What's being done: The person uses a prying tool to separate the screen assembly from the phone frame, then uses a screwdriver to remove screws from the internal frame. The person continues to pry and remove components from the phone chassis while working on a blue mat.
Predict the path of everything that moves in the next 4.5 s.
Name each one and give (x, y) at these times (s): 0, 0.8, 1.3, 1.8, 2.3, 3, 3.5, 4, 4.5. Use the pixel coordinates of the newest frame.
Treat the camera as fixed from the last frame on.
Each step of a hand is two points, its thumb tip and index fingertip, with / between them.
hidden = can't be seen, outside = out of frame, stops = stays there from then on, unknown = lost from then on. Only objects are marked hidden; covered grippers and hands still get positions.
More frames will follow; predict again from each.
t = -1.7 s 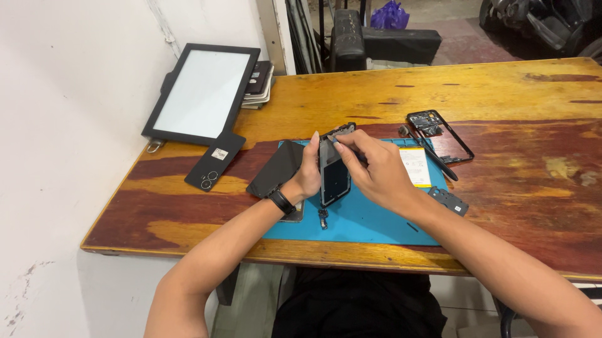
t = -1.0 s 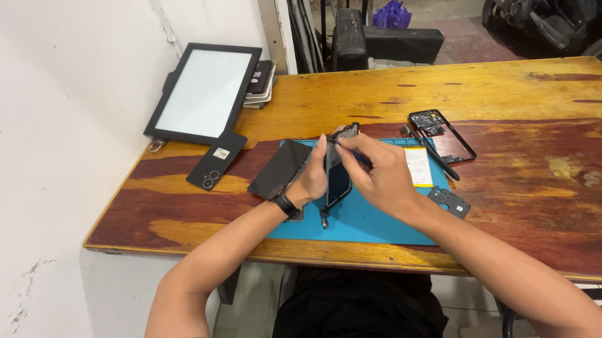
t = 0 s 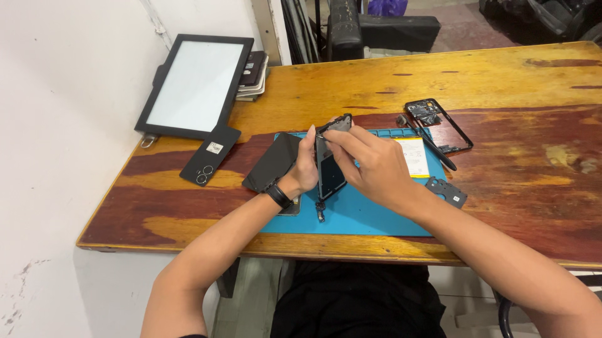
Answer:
gray and black phone midframe: (331, 159) (329, 160) (329, 160) (326, 159) (325, 155) (321, 153) stops
blue pry tool with metal tip: (346, 154) (344, 154) (344, 155) (345, 160) (348, 169) (344, 171) (347, 174) (348, 177) (347, 188)
left hand: (312, 127)/(352, 130) (310, 125)/(355, 133) (311, 126)/(356, 135) (305, 125)/(350, 130) (298, 122)/(344, 131) (292, 119)/(338, 123) (289, 115)/(335, 131) (285, 113)/(333, 130) (288, 115)/(344, 131)
right hand: (330, 145)/(329, 134) (329, 147)/(328, 136) (329, 148)/(328, 137) (334, 156)/(319, 142) (332, 166)/(314, 155) (325, 169)/(310, 160) (322, 179)/(316, 175) (318, 183)/(320, 179) (316, 194)/(310, 188)

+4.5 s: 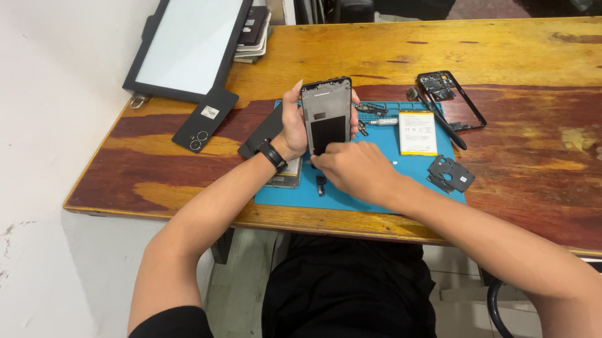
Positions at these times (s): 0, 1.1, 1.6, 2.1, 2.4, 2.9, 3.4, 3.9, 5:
blue pry tool with metal tip: (354, 163) (352, 164) (350, 165) (353, 172) (351, 165) (352, 157) (359, 153) (380, 146) (388, 148)
left hand: (296, 79)/(356, 101) (293, 78)/(348, 100) (290, 77)/(345, 99) (288, 75)/(345, 99) (291, 75)/(345, 100) (295, 76)/(347, 102) (296, 75)/(348, 103) (298, 77)/(349, 105) (303, 81)/(342, 98)
right hand: (321, 168)/(314, 161) (324, 161)/(329, 161) (325, 162)/(323, 156) (328, 174)/(329, 172) (329, 173)/(328, 171) (332, 170)/(328, 167) (340, 168)/(340, 170) (356, 159)/(362, 157) (363, 155)/(357, 154)

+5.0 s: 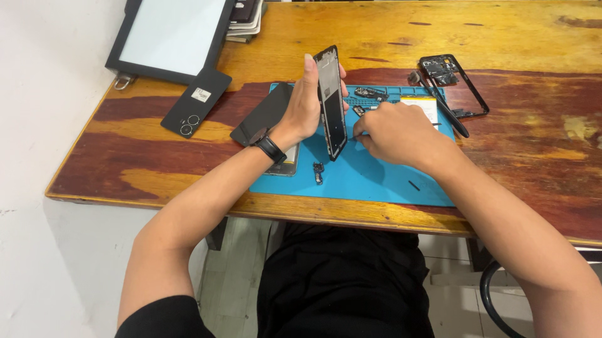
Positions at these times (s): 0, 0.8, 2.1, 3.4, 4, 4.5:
blue pry tool with metal tip: (390, 132) (386, 133) (384, 135) (382, 151) (371, 147) (384, 82)
left hand: (303, 60)/(343, 79) (322, 75)/(345, 83) (321, 86)/(350, 83) (324, 83)/(350, 85) (323, 68)/(350, 75) (319, 66)/(351, 51)
right hand: (365, 140)/(358, 138) (370, 144)/(371, 144) (361, 144)/(351, 150) (365, 162)/(365, 162) (349, 157)/(348, 151) (366, 70)/(364, 54)

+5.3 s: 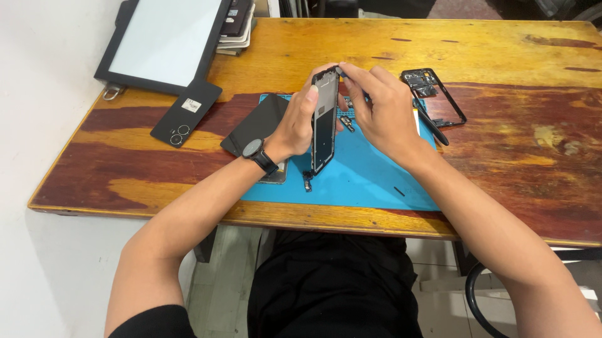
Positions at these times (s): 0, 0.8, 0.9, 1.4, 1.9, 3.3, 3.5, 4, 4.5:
blue pry tool with metal tip: (365, 95) (365, 93) (365, 93) (367, 94) (366, 103) (358, 114) (357, 115) (357, 118) (355, 125)
left hand: (312, 88)/(340, 65) (319, 89)/(340, 66) (322, 91)/(340, 66) (333, 99)/(337, 66) (337, 104)/(337, 68) (321, 91)/(330, 63) (321, 91)/(330, 65) stops
right hand: (347, 80)/(343, 63) (348, 82)/(345, 63) (349, 82)/(346, 65) (352, 82)/(352, 77) (350, 92)/(351, 91) (341, 107)/(340, 102) (340, 111)/(337, 109) (340, 114)/(340, 114) (341, 127)/(338, 124)

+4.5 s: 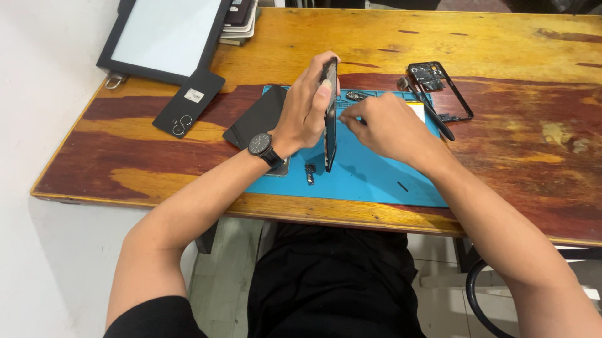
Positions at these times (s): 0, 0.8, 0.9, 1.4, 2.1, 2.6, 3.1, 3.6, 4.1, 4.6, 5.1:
gray and black phone midframe: (331, 115) (330, 116) (330, 116) (330, 115) (329, 116) (330, 116) (326, 113) (319, 114) (322, 112) (318, 101) (321, 106)
blue pry tool with metal tip: (361, 120) (360, 129) (360, 130) (358, 134) (371, 136) (374, 135) (364, 119) (349, 114) (338, 95) (345, 94) (340, 93)
left hand: (324, 82)/(336, 57) (323, 84)/(334, 58) (323, 83)/(334, 58) (323, 83)/(332, 56) (323, 86)/(332, 57) (324, 87)/(333, 57) (312, 81)/(337, 66) (294, 61)/(340, 69) (295, 64)/(341, 64) (303, 82)/(324, 52) (303, 81)/(335, 57)
right hand: (346, 123)/(343, 120) (345, 132)/(340, 129) (346, 135)/(341, 132) (343, 138)/(340, 139) (347, 142)/(344, 146) (346, 144)/(347, 151) (347, 124)/(357, 115) (342, 119)/(336, 109) (343, 104)/(329, 76) (345, 98)/(332, 73) (341, 99)/(331, 76)

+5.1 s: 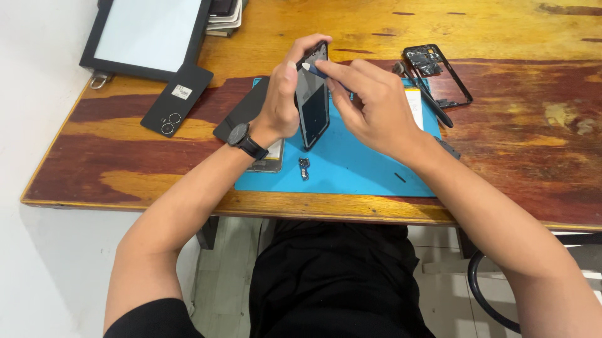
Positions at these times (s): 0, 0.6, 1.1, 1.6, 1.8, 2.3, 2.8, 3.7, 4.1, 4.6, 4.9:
blue pry tool with metal tip: (331, 80) (331, 79) (331, 79) (330, 79) (330, 79) (329, 82) (330, 82) (328, 93) (326, 97) (319, 99) (316, 86)
left hand: (291, 68)/(325, 40) (284, 57)/(329, 43) (283, 57)/(329, 42) (285, 57)/(331, 42) (286, 56)/(332, 41) (286, 58)/(332, 43) (288, 59)/(333, 42) (285, 63)/(334, 49) (282, 59)/(336, 62) (270, 45)/(329, 56) (278, 47)/(336, 61)
right hand: (333, 86)/(321, 62) (333, 86)/(318, 60) (332, 84)/(318, 59) (331, 86)/(317, 61) (331, 85)/(317, 61) (332, 86)/(318, 62) (332, 88)/(318, 62) (326, 95)/(310, 73) (327, 105)/(301, 84) (319, 106)/(297, 75) (325, 100)/(305, 64)

